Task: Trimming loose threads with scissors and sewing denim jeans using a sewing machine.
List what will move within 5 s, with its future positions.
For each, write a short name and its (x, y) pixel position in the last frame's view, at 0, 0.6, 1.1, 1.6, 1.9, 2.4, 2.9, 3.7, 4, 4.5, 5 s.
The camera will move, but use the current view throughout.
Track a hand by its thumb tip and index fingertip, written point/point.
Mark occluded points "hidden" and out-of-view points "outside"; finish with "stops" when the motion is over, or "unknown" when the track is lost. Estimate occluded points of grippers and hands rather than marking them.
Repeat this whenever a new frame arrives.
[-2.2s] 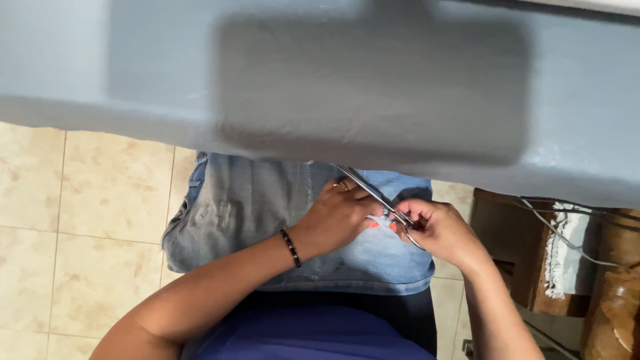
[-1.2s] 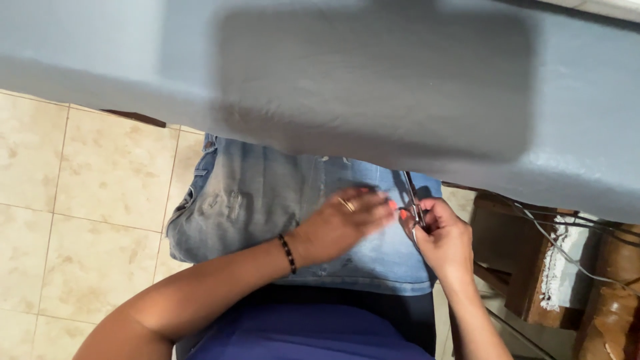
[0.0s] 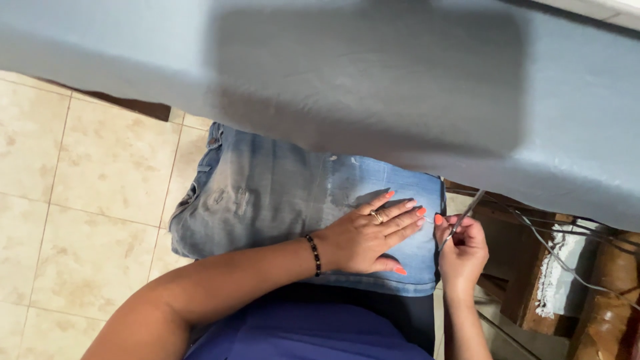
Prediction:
metal scissors: (458, 222) (469, 240) hidden hidden hidden hidden hidden hidden hidden hidden hidden
blue denim jeans: (305, 208) (305, 208) (305, 208) (284, 213) (271, 197) (256, 192) (216, 196) (234, 200) (234, 188) (237, 175) (232, 178)
left hand: (405, 273)/(422, 222) (395, 281)/(418, 235) (331, 272)/(343, 230) (186, 223)/(189, 209) (183, 194)/(201, 201) (169, 199)/(168, 191) (105, 198)/(93, 195) (157, 219)/(171, 194) (125, 163)/(123, 153) (116, 170)/(117, 165) (106, 171)/(106, 166)
right hand: (441, 217)/(449, 218) (456, 258)/(469, 244) unknown

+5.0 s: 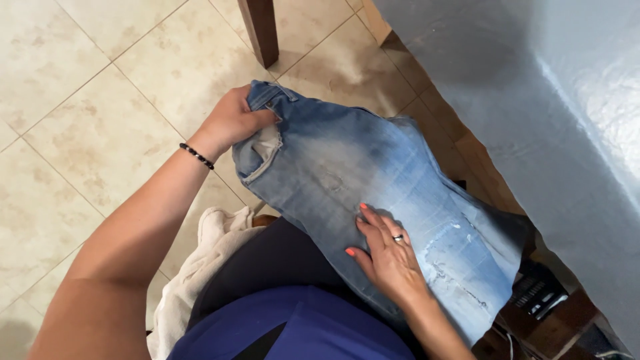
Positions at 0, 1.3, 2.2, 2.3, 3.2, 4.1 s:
blue denim jeans: (382, 197) (418, 260) hidden hidden outside outside
left hand: (275, 116)/(274, 109) (410, 270)/(447, 201) unknown
right hand: (351, 253)/(360, 223) (475, 301)/(474, 245) unknown

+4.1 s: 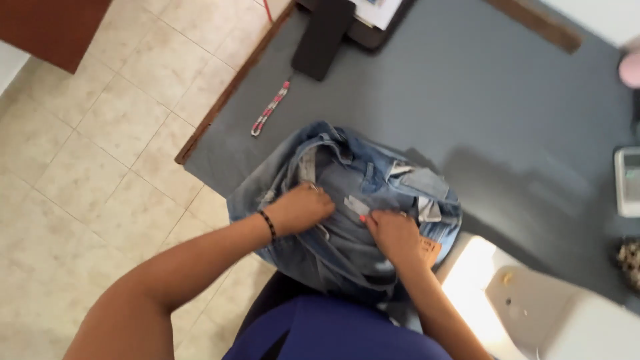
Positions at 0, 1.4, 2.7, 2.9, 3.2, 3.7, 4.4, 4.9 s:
blue denim jeans: (348, 215) (344, 198) stops
pale blue notched fabric patch: hidden hidden outside outside outside (599, 122) (332, 192) (306, 151)
left hand: (325, 207)/(324, 205) (329, 217)/(350, 202) unknown
right hand: (362, 212)/(375, 216) outside outside outside outside (466, 250)/(438, 194) (375, 226)/(368, 223) (336, 196)/(343, 195)

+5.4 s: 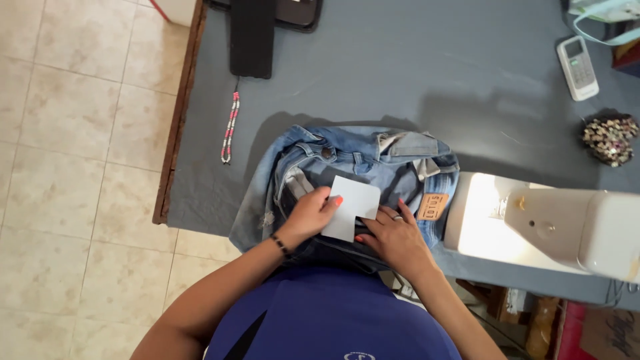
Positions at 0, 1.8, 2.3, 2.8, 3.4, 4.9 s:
metal scissors: hidden hidden hidden (510, 331) (396, 230) (403, 238)
pale blue notched fabric patch: (351, 205) (348, 190) (358, 176) (356, 184) (345, 199) (345, 186)
left hand: (339, 200)/(330, 202) (339, 179)/(333, 174) (370, 160)/(360, 160) (341, 172)/(337, 176) (331, 192)/(324, 197) (334, 192)/(323, 193)

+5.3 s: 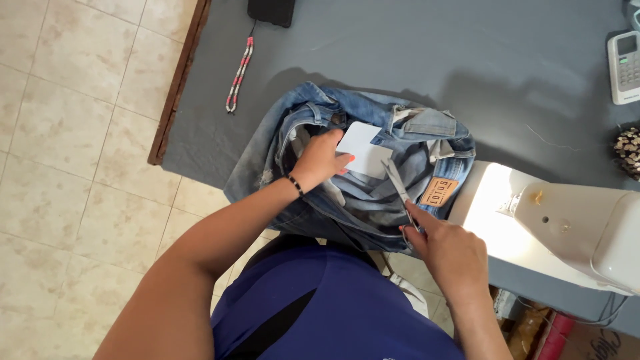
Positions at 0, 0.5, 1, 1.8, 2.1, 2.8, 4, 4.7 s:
metal scissors: (405, 199) (401, 202) (398, 201) (393, 203) (391, 202) (396, 200) (384, 232) (380, 238)
pale blue notched fabric patch: (363, 151) (359, 155) (360, 157) (361, 170) (356, 156) (357, 155) (347, 215) (343, 219)
left hand: (353, 156)/(343, 154) (350, 161)/(342, 159) (347, 168)/(336, 156) (365, 138)/(373, 133) (334, 150)/(336, 149) (339, 154)/(342, 145) (328, 201)/(369, 190) (324, 207)/(363, 193)
right hand: (407, 232)/(412, 204) (405, 234)/(410, 208) (405, 234)/(402, 214) (397, 232)/(402, 211) (394, 231)/(400, 209) (397, 230)/(403, 209) (384, 268)/(400, 264) (377, 269)/(395, 272)

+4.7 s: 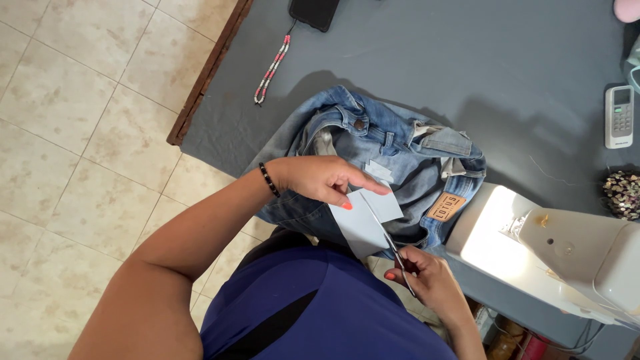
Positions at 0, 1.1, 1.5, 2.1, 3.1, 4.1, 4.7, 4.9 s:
metal scissors: (390, 242) (441, 203) (439, 224) (421, 238) (455, 216) (416, 213) stops
pale blue notched fabric patch: (365, 217) (386, 188) (390, 175) (397, 208) (379, 166) (386, 171) (376, 164) (376, 163)
left hand: (348, 203)/(388, 194) (364, 181)/(368, 183) (364, 164)/(380, 167) (372, 191)/(393, 196) (356, 162)/(371, 158) (374, 162)/(367, 159) (346, 153)/(350, 162) (354, 154)/(364, 156)
right hand: (385, 272)/(402, 276) (441, 229)/(451, 237) (439, 254)/(444, 249) (419, 272)/(423, 267) (449, 248)/(453, 235) (424, 243)/(423, 221) (420, 240)/(424, 220) (418, 241)/(424, 221)

